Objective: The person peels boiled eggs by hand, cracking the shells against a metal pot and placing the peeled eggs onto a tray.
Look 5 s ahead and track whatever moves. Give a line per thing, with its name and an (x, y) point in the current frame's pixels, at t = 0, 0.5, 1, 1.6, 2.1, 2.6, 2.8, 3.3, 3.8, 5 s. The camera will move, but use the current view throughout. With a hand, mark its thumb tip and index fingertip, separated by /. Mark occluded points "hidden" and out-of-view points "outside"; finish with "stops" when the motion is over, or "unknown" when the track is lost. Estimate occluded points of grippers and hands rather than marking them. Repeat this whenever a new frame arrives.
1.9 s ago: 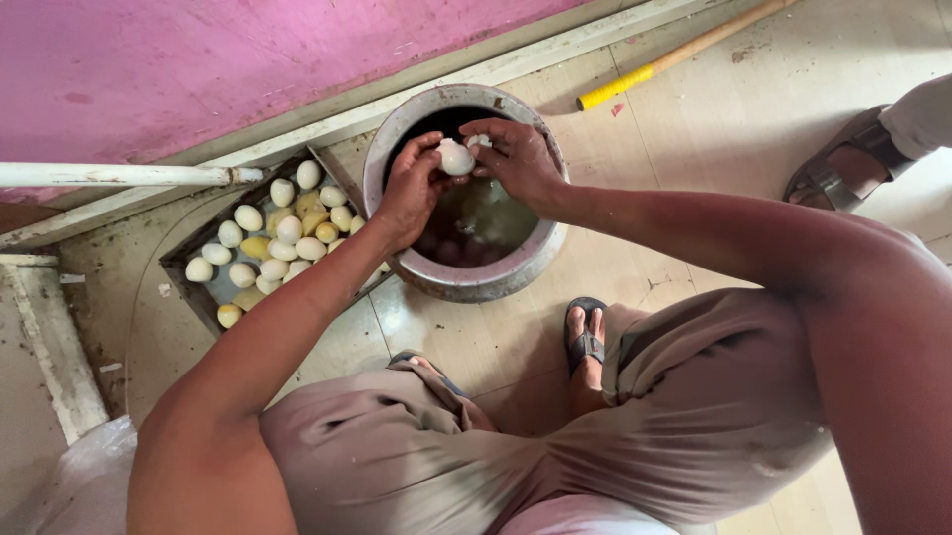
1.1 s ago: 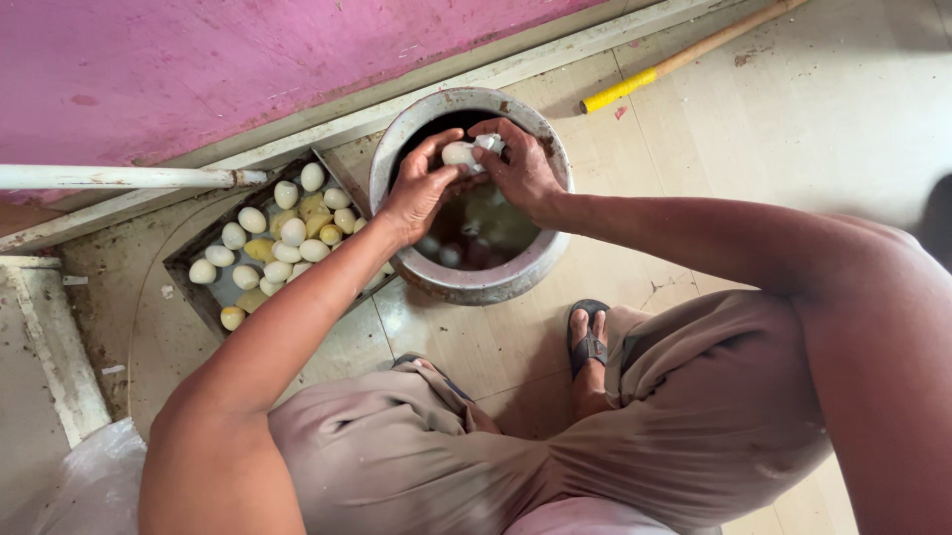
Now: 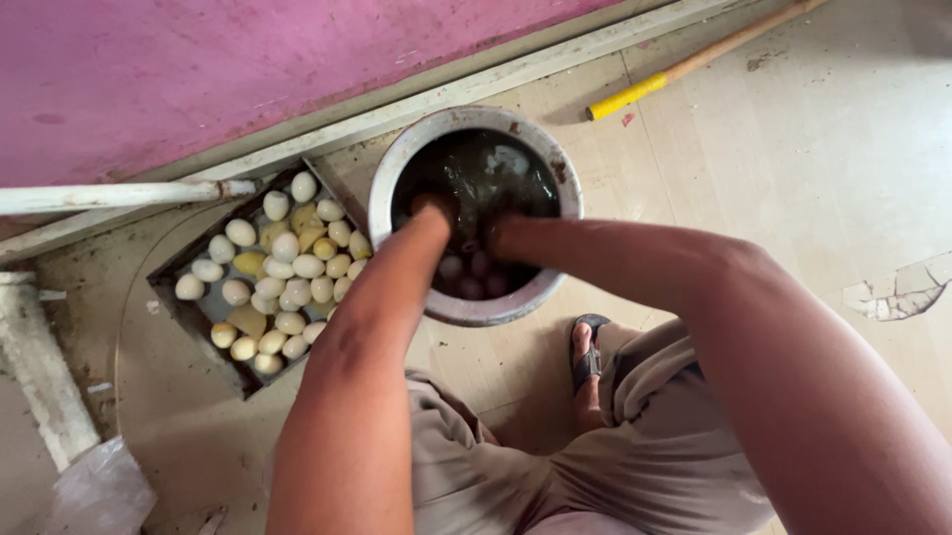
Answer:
white boiled egg: hidden hidden (383, 181) (279, 213) (296, 207) stops
white boiled egg: hidden hidden hidden (490, 277) (480, 269) (465, 173) (463, 181) (459, 180) (460, 183) (443, 188)
left hand: (465, 209)/(466, 200) (459, 210)/(475, 191) (391, 145)/(412, 168) (297, 204)/(279, 188) (431, 158)/(429, 137) (463, 179)/(469, 156) (461, 183)/(466, 154) (463, 192)/(458, 148) (461, 193)/(464, 156) (452, 188)/(454, 171)
right hand: (484, 259)/(485, 251) (477, 284)/(477, 277) (470, 294)/(460, 295) (490, 295)/(483, 301) (476, 274)/(457, 268) (473, 172)/(457, 154) (476, 167)/(457, 160) (472, 179)/(458, 160) (481, 170)/(476, 150) (486, 171)/(478, 159)

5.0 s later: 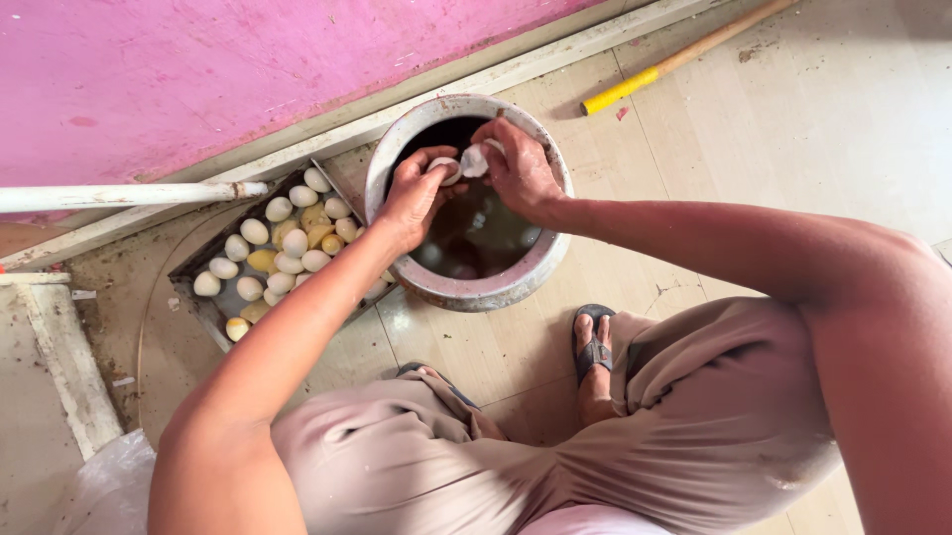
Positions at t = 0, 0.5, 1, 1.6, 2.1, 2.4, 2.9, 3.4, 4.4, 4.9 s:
white boiled egg: (445, 169) hidden hidden (462, 162) (323, 196) (320, 195) stops
white boiled egg: hidden hidden hidden hidden hidden (479, 235) (479, 247) (476, 183) (460, 158) (454, 160)
left hand: (454, 170)/(456, 155) (474, 208)/(469, 205) (475, 197)/(468, 197) (466, 137)/(475, 159) (342, 204)/(336, 193) (310, 156)/(302, 139) (462, 172)/(472, 147) (454, 165)/(458, 142) (462, 167)/(463, 133) (460, 168)/(461, 134)
right hand: (486, 153)/(479, 142) (519, 232)/(511, 223) (508, 212)/(507, 212) (527, 222)/(520, 208) (525, 268)/(531, 261) (477, 242)/(477, 250) (473, 252)/(464, 255) (473, 199)/(470, 178) (472, 154)/(468, 134) (478, 143)/(474, 140)

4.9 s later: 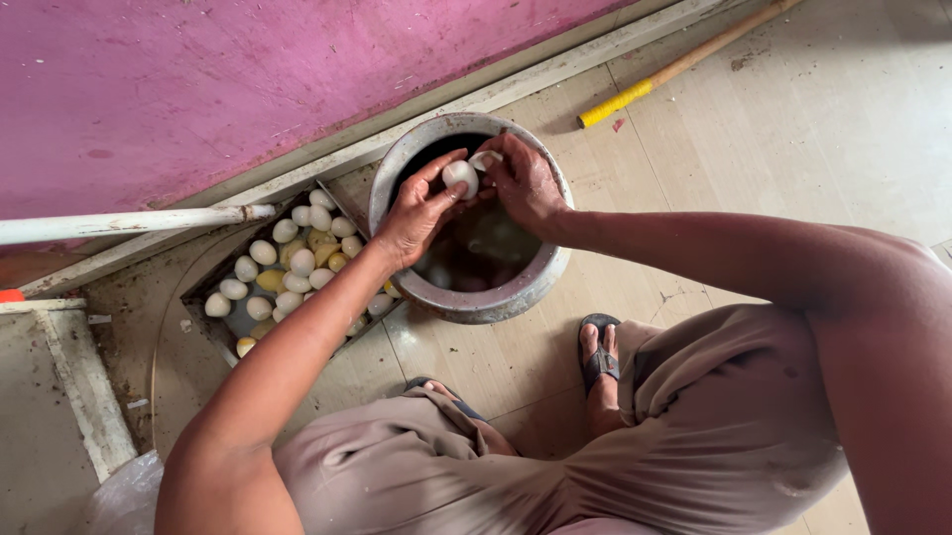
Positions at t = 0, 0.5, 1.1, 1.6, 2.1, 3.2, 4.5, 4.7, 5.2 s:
white boiled egg: (460, 180) (459, 171) (465, 180) (453, 193) hidden (389, 177) (301, 224) stops
boiled potato: hidden hidden hidden hidden hidden hidden hidden (470, 222) (457, 198)
left hand: (466, 187)/(465, 154) (453, 174)/(454, 152) (469, 192)/(461, 147) (458, 194)/(453, 146) (466, 214)/(468, 193) (412, 159)/(427, 151) (432, 169)/(425, 122) (447, 177)/(451, 145) (420, 162)/(466, 179)
right hand: (483, 163)/(478, 160) (480, 173)/(470, 151) (480, 170)/(474, 158) (466, 182)/(460, 171) (506, 239)/(502, 225) (498, 258)/(495, 255) (482, 278)/(478, 278) (461, 213)/(449, 211) (457, 185)/(458, 167)

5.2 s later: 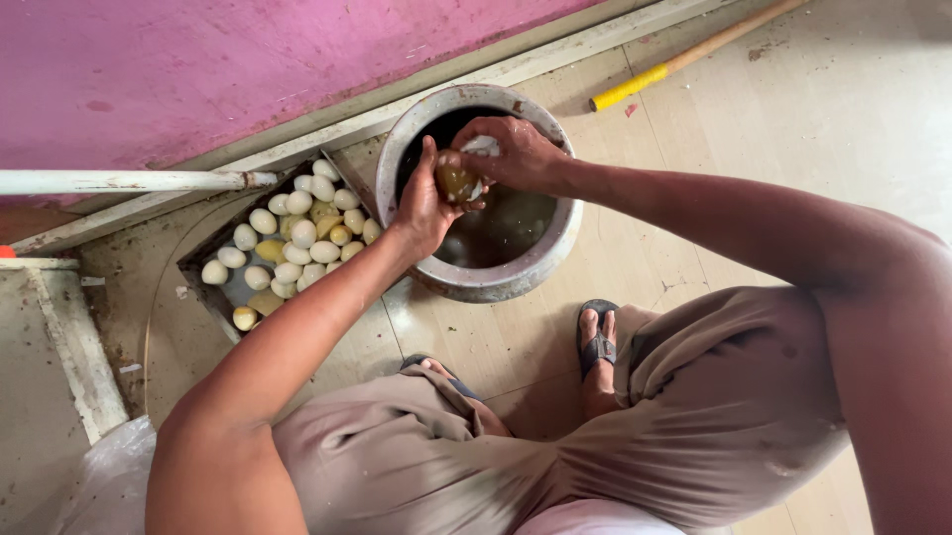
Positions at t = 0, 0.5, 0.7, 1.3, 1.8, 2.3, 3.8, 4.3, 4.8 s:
boiled potato: (458, 178) (461, 175) (462, 173) (466, 165) (470, 158) (450, 161) (454, 162) (438, 147) (451, 149)
left hand: (422, 140)/(468, 160) (444, 147)/(443, 152) (460, 169)/(441, 152) (450, 221)/(449, 226) (451, 154)/(479, 151) (413, 129)/(451, 131) (416, 129)/(452, 139) (390, 107)/(426, 124) (417, 121)/(437, 127)
right hand: (460, 164)/(461, 147) (459, 192)/(457, 162) (467, 173)/(460, 155) (452, 180)/(454, 150) (465, 173)/(462, 139) (470, 169)/(468, 152) (474, 165)/(477, 153) (486, 144)/(485, 140) (468, 168)/(473, 153)

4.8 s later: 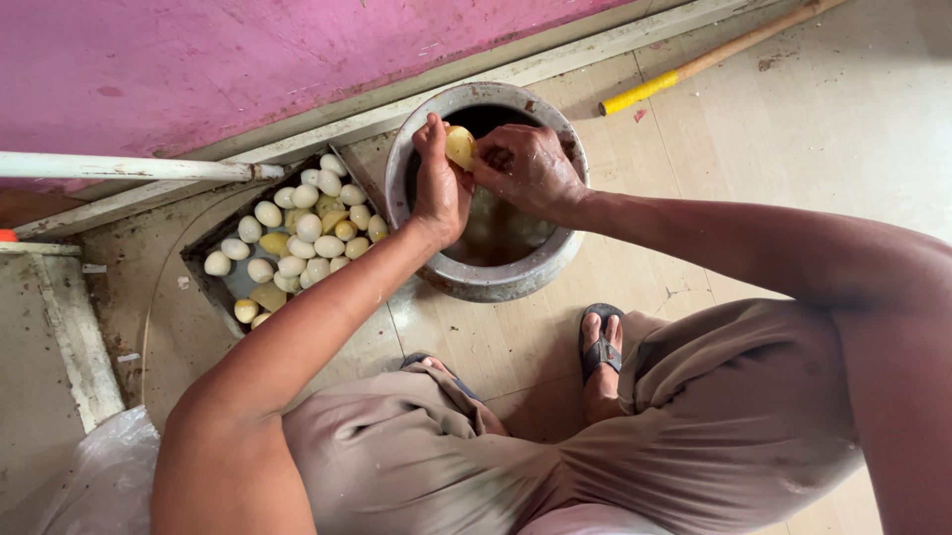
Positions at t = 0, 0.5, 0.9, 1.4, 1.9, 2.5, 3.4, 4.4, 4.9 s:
boiled potato: (460, 147) (460, 143) (457, 140) (456, 125) (457, 136) (469, 147) (473, 151) (472, 161) (461, 146)
left hand: (426, 118)/(446, 125) (441, 118)/(445, 118) (434, 108)/(438, 110) (435, 101)/(439, 101) (457, 124)/(436, 106) (471, 167)/(481, 122) (486, 178)/(491, 134) (485, 179)/(485, 144) (480, 166)/(476, 136)
right hand: (477, 168)/(481, 152) (478, 163)/(484, 137) (494, 133)/(494, 129) (478, 158)/(490, 129) (504, 122)/(507, 111) (493, 162)/(489, 135) (493, 158)/(494, 132) (486, 158)/(489, 137) (502, 129)/(493, 124)

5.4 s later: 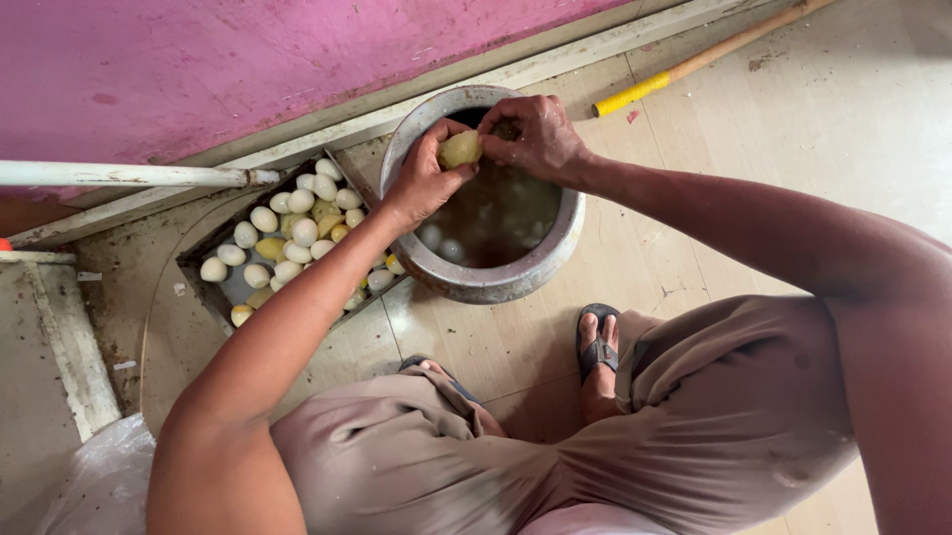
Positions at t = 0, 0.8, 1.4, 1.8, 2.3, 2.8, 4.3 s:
boiled potato: (460, 149) (393, 143) (269, 223) (236, 262) stops
left hand: (476, 168)/(473, 141) (377, 116)/(399, 123) (301, 228)/(281, 209) (432, 152)/(426, 124) (452, 218)/(447, 222) (469, 230)/(469, 235) (431, 187)/(435, 180)
right hand: (486, 142)/(485, 132) (511, 210)/(506, 206) (518, 221)/(510, 207) (514, 233)/(488, 210) (505, 266)/(486, 246) (483, 201)/(471, 167) (469, 280)/(461, 252)

